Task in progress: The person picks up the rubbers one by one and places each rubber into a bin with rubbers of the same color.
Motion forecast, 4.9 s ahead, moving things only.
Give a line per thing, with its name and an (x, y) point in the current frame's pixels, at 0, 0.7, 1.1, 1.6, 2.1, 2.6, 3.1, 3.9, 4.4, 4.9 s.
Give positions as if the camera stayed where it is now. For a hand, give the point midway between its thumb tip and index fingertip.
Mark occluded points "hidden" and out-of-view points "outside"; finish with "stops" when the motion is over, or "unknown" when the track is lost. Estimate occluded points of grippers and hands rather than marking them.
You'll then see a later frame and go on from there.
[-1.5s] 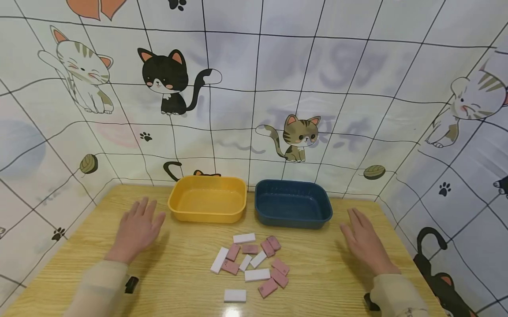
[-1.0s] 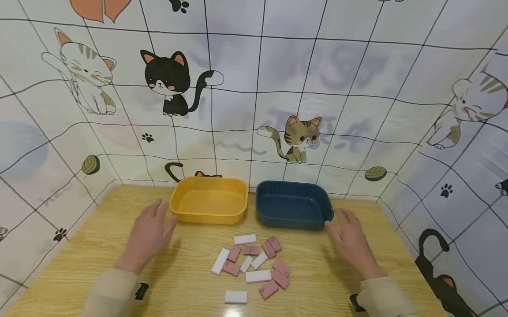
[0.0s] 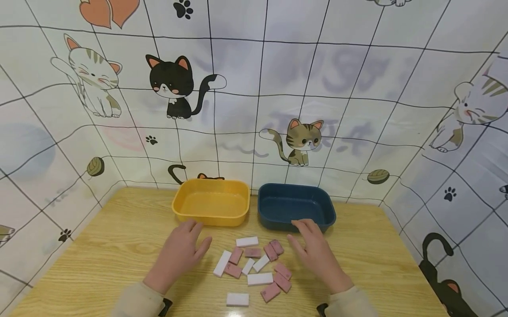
white rectangular eraser: (222, 263) (222, 263) (222, 263) (223, 263) (222, 263) (222, 261) (222, 250) (229, 221) (234, 208) (237, 207)
left hand: (209, 233) (221, 252) (222, 264) (223, 270) (222, 272) (218, 269) (220, 255) (228, 227) (234, 214) (238, 211)
right hand: (293, 229) (272, 238) (262, 244) (254, 253) (250, 257) (248, 256) (248, 253) (250, 246) (253, 240) (254, 236)

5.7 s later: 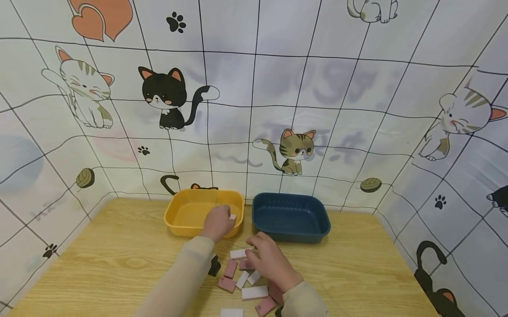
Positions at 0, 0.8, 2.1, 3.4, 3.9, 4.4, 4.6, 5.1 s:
white rectangular eraser: (240, 254) (240, 254) (240, 254) (243, 253) (242, 253) (238, 252) (236, 250) (232, 243)
left hand: (234, 220) (234, 217) (235, 244) (237, 252) (235, 252) (232, 256) (230, 255) (226, 251)
right hand: (249, 247) (254, 246) (257, 255) (248, 265) stops

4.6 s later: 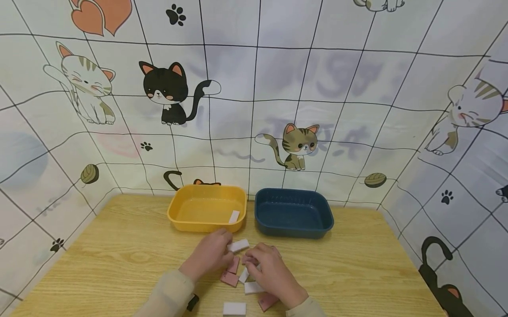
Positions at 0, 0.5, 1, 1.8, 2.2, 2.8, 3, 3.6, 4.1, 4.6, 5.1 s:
white rectangular eraser: (239, 246) (235, 239) (231, 230) (229, 217) (230, 211) (228, 210) (227, 210) (227, 214) stops
left hand: (233, 250) (229, 246) (225, 237) (226, 224) (227, 219) (227, 216) (226, 216) (223, 217) (227, 216) (229, 231) (229, 247)
right hand: (248, 262) (247, 259) (248, 254) (254, 244) (254, 243) (253, 244) (254, 244) (255, 245) (256, 245) (258, 250) (256, 255)

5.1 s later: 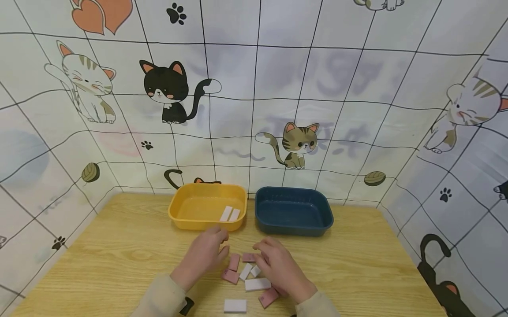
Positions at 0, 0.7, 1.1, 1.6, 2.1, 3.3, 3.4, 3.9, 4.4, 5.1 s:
white rectangular eraser: (235, 306) (235, 306) (235, 306) (235, 306) (235, 306) (232, 276) (232, 272) (228, 249) (228, 232) (230, 214)
left hand: (229, 245) (231, 273) (236, 287) (235, 308) (232, 311) (230, 280) (228, 277) (224, 257) (225, 240) (226, 220)
right hand: (256, 253) (257, 257) (255, 259) (253, 264) (252, 270) (254, 262) (255, 261) (255, 256) (255, 252) (259, 247)

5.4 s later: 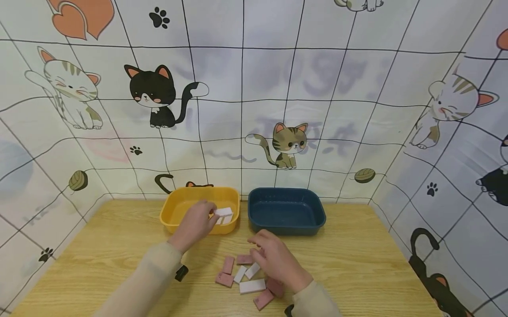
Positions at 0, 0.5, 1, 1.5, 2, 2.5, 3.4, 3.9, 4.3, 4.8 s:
white rectangular eraser: (223, 212) (226, 205) stops
left hand: (220, 217) (224, 209) (225, 205) (225, 204) (225, 205) (225, 201) (229, 207) (232, 216) (235, 227) (237, 243)

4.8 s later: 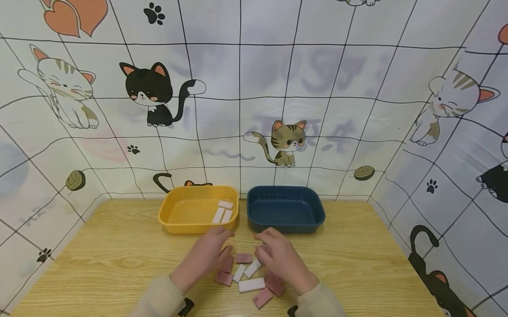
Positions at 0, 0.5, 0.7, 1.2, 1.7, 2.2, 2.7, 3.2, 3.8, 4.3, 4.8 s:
white rectangular eraser: (252, 284) (252, 284) (252, 284) (252, 284) (252, 284) (252, 284) (252, 284) (251, 284) (247, 281) (243, 273) (239, 263)
left hand: (236, 242) (239, 255) (242, 261) (246, 273) (245, 283) (245, 287) (244, 288) (243, 288) (240, 284) (236, 278) (233, 270)
right hand: (258, 242) (258, 246) (258, 247) (258, 248) (258, 252) (260, 257) (261, 259) (261, 259) (261, 259) (261, 260) (256, 256)

